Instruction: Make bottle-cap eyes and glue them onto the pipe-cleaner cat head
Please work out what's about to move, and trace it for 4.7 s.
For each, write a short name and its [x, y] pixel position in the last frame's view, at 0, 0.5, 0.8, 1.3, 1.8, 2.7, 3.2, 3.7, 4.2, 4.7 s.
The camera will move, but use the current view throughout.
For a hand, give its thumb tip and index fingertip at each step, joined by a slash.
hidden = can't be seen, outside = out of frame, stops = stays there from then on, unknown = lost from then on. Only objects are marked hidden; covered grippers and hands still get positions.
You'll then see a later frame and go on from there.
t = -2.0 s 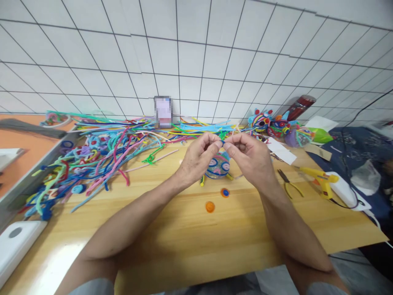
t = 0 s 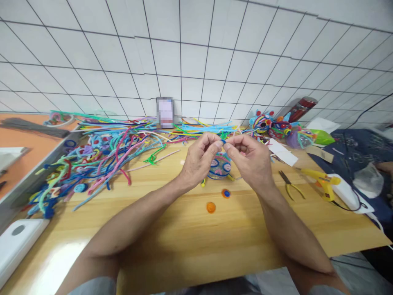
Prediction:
left hand: [225, 140]/[219, 147] [230, 150]/[222, 151] [225, 145]/[220, 149] [227, 141]/[220, 144] [228, 146]/[223, 148] [225, 139]/[218, 146] [223, 137]/[217, 144] [224, 139]/[218, 145] [226, 142]/[221, 147] [224, 144]/[220, 150]
right hand: [225, 145]/[224, 147] [226, 148]/[228, 152] [226, 145]/[225, 147] [223, 144]/[223, 142] [226, 148]/[228, 150] [225, 143]/[222, 137] [223, 145]/[219, 142] [223, 144]/[224, 142] stops

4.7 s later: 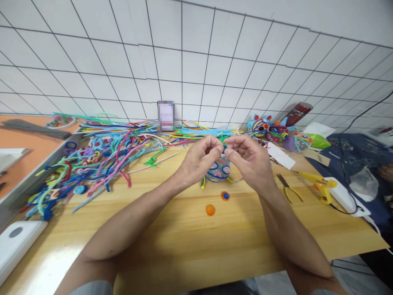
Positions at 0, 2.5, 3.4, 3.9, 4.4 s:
small blue pipe-cleaner coil: [225, 147] [242, 180] [236, 202] [231, 189] [227, 192]
left hand: [224, 147]/[219, 153] [243, 180]/[236, 180] [237, 198]/[232, 205] [229, 187]/[228, 193] [225, 194]/[224, 197]

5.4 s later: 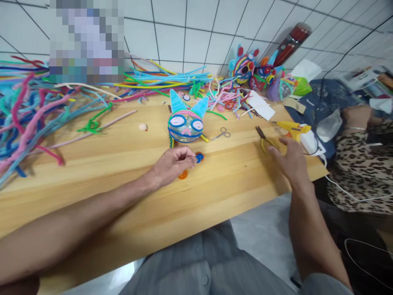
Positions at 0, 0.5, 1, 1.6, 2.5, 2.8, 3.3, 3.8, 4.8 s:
small blue pipe-cleaner coil: [198, 159] [192, 161] [186, 159] stops
yellow hot glue gun: [294, 130] [297, 131] [270, 134] [230, 137] [223, 143] stops
left hand: [196, 163]/[193, 164] [191, 165]/[187, 166] [188, 161]/[182, 165] stops
right hand: [269, 147]/[278, 143] [299, 139]/[316, 140] unknown

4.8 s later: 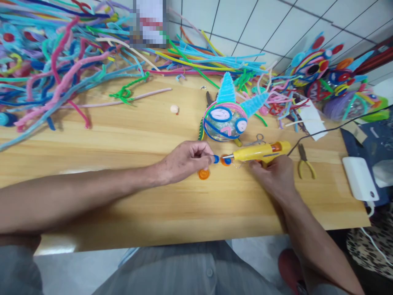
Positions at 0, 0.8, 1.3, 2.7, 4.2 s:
yellow hot glue gun: [262, 152] [257, 153] [258, 155] [351, 170] [351, 170]
right hand: [252, 160]/[253, 164] [252, 162]/[259, 169] [250, 163]/[257, 169] [288, 175]/[296, 170] [236, 161]/[231, 161]

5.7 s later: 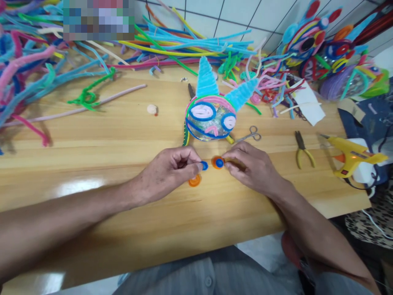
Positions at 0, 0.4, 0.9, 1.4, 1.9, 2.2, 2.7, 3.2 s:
small blue pipe-cleaner coil: [204, 166] [204, 165] [206, 170] [211, 180] [216, 202] [213, 194] [212, 188] [212, 186]
orange disc with blue center: [218, 162] [222, 162] [231, 157] [239, 175] [208, 194] stops
left hand: [204, 168]/[199, 172] [205, 169]/[198, 172] [207, 172]/[200, 178] [207, 182]/[207, 185] [210, 203]/[216, 208] [209, 194]/[216, 201] [207, 186]/[209, 193] [203, 183]/[206, 189]
right hand: [229, 162]/[223, 161] [240, 156]/[241, 159] [249, 147]/[253, 152] [253, 162]/[261, 164] [229, 187]/[241, 185] [216, 194]/[231, 193] [222, 190]/[236, 192] [225, 190]/[238, 192]

